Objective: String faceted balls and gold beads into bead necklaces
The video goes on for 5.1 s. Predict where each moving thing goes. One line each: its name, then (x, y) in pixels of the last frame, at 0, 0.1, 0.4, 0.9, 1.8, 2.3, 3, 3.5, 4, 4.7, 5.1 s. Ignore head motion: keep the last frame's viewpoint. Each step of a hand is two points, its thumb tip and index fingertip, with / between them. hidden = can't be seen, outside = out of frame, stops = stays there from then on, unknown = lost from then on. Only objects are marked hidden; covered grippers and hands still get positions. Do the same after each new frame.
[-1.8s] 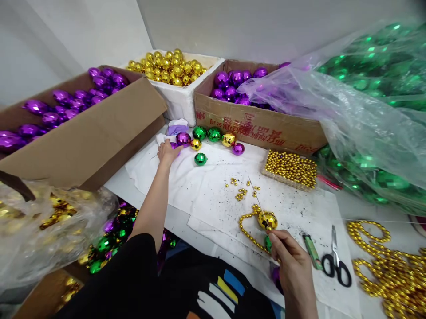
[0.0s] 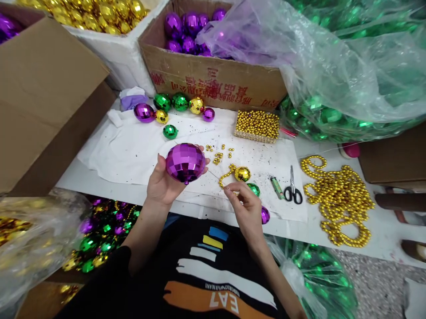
large purple faceted ball: (185, 163) (192, 162) (215, 153) (184, 160) (190, 165) stops
long thin needle: (216, 177) (225, 172) (258, 151) (265, 145) (210, 183) (208, 182) (201, 178) hidden hidden hidden hidden
left hand: (158, 142)/(189, 145) (165, 141)/(195, 142) (192, 128)/(217, 132) (171, 149)/(189, 149) (177, 155)/(193, 156) (178, 155)/(194, 157) (180, 157)/(197, 158) stops
right hand: (228, 189)/(226, 195) (236, 183)/(235, 187) (278, 150)/(276, 153) (338, 154)/(341, 161) (231, 196)/(228, 198) (222, 194)/(219, 198) (206, 185)/(200, 185) (203, 180)/(199, 180) stops

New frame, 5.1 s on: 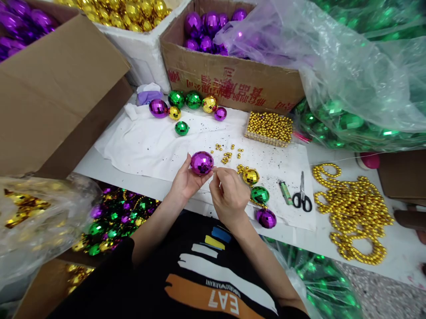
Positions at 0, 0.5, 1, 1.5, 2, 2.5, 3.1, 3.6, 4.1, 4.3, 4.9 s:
large purple faceted ball: (202, 163) (202, 162) (202, 163) (204, 172) (218, 185) (232, 167) stops
long thin needle: hidden hidden hidden (189, 154) (207, 152) (232, 159) (226, 166) (226, 166) (226, 166) (214, 158) (216, 152)
small gold spacer bead: hidden hidden hidden hidden hidden (210, 149) (204, 153) (204, 153) (206, 155) (222, 164) (229, 159)
left hand: (189, 154)/(205, 157) (189, 153)/(206, 156) (190, 153)/(206, 156) (190, 154)/(199, 157) (202, 135)/(210, 143) (214, 154)/(213, 152) (203, 153)/(202, 150) (203, 154)/(201, 150) (206, 155)/(203, 151) (222, 162)/(219, 161) (224, 154)/(227, 156)
right hand: (216, 175)/(211, 176) (215, 176)/(211, 177) (214, 177)/(209, 177) (220, 188)/(214, 191) (217, 170)/(211, 173) (252, 170)/(248, 168) (248, 177)/(243, 180) (248, 177)/(245, 181) (245, 177)/(242, 180) (235, 177)/(231, 179) (244, 170)/(240, 170)

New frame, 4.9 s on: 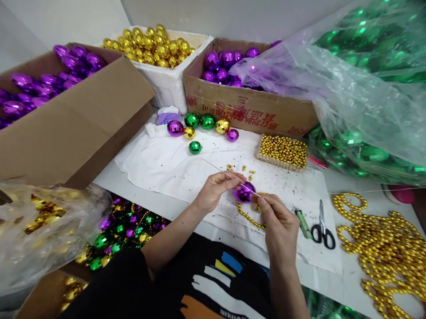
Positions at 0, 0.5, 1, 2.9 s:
large green faceted ball: (192, 121) (192, 121) (213, 121) (220, 190)
large gold faceted ball: (222, 126) (222, 126) (249, 132) (256, 138)
long thin needle: (230, 176) (246, 187) (247, 181) (245, 209)
large purple faceted ball: (176, 128) (178, 128) (200, 133) (202, 136)
small gold faceted ball: (189, 133) (189, 133) (219, 148) (222, 147)
large green faceted ball: (208, 121) (208, 121) (231, 127) (239, 133)
small purple faceted ball: (232, 135) (232, 135) (251, 143) (256, 149)
left hand: (239, 180)/(242, 182) (188, 111)/(181, 108) (217, 123)/(207, 113) (209, 179)/(226, 183)
right hand: (259, 198)/(254, 197) (274, 203)/(267, 201) (274, 202)/(267, 198) (271, 235)/(270, 230)

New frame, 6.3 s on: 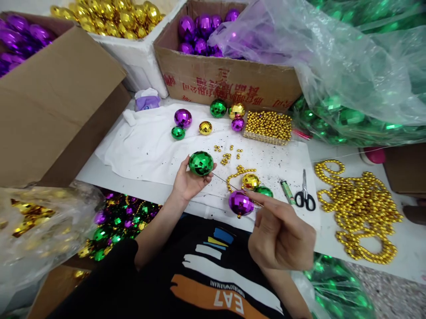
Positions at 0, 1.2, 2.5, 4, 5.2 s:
large green faceted ball: (201, 164) (205, 168) (205, 168) (224, 184) (224, 184)
long thin needle: hidden (217, 176) hidden (279, 120) (227, 167)
small gold spacer bead: hidden hidden hidden (221, 160) (210, 149)
left hand: (191, 154)/(208, 159) (194, 159)/(211, 162) (194, 159)/(210, 161) (219, 164)/(221, 162) (208, 150)/(210, 148)

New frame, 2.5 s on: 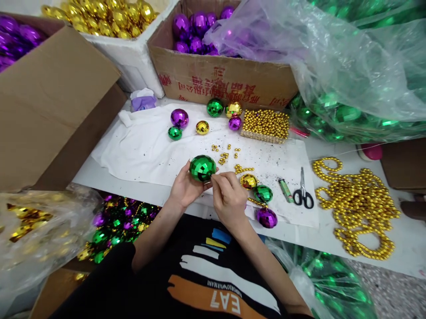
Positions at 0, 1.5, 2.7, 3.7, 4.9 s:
large green faceted ball: (202, 168) (220, 184) stops
long thin needle: hidden (274, 119) (224, 166) stops
small gold spacer bead: hidden (218, 159) (207, 149) (204, 149) (217, 156)
left hand: (191, 159)/(207, 161) (217, 164)/(218, 161) (205, 150)/(207, 147) (203, 148)/(204, 146) (214, 152)/(215, 154)
right hand: (217, 180)/(210, 180) (257, 165)/(254, 169) (244, 186)/(237, 183) (241, 186)/(234, 184) (234, 177)/(229, 174)

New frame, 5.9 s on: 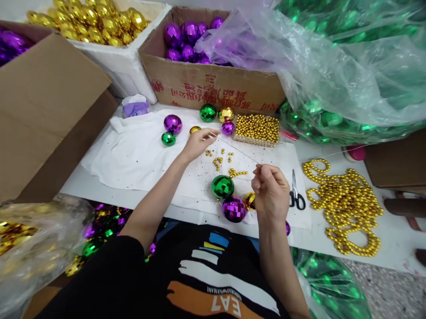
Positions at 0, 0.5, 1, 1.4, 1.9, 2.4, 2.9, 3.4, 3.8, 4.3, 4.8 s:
large purple faceted ball: (234, 209) (234, 209) (234, 209) (233, 211) (228, 215) (223, 214) (230, 214) (238, 214) (238, 214) hidden hidden
large green faceted ball: (222, 186) (222, 186) (222, 186) (231, 186) (218, 195) (215, 195) (208, 194) (208, 194) (208, 193) (208, 192) hidden
large gold faceted ball: (226, 115) (228, 113) (220, 108) (197, 164) (191, 170) (192, 170) (195, 171) (196, 172) (199, 173) (174, 184) (187, 201)
long thin needle: (237, 151) (226, 158) (236, 164) (234, 166) (208, 181) (206, 184) (205, 183) (190, 178) (177, 174) (162, 169) (191, 164)
gold bead strand with colored balls: (250, 201) (250, 201) (250, 201) (252, 217) (275, 234) (264, 219) stops
left hand: (217, 140)/(220, 134) (236, 113)/(227, 110) (222, 106)/(217, 102) (186, 155)/(201, 154) (183, 163)/(192, 161) (183, 162)/(193, 162) (186, 162)/(195, 161) (187, 165)/(196, 162) (189, 164)/(199, 163) (157, 156)/(158, 161) (179, 180)/(184, 158)
right hand: (261, 166)/(257, 169) (262, 170)/(258, 175) (273, 174)/(273, 182) (267, 167)/(268, 175) (232, 193)/(230, 198) (225, 196)/(222, 200) (212, 191)/(209, 195) (206, 187)/(200, 189) (205, 182)/(201, 183) (202, 190)/(198, 185) (194, 180)/(190, 185)

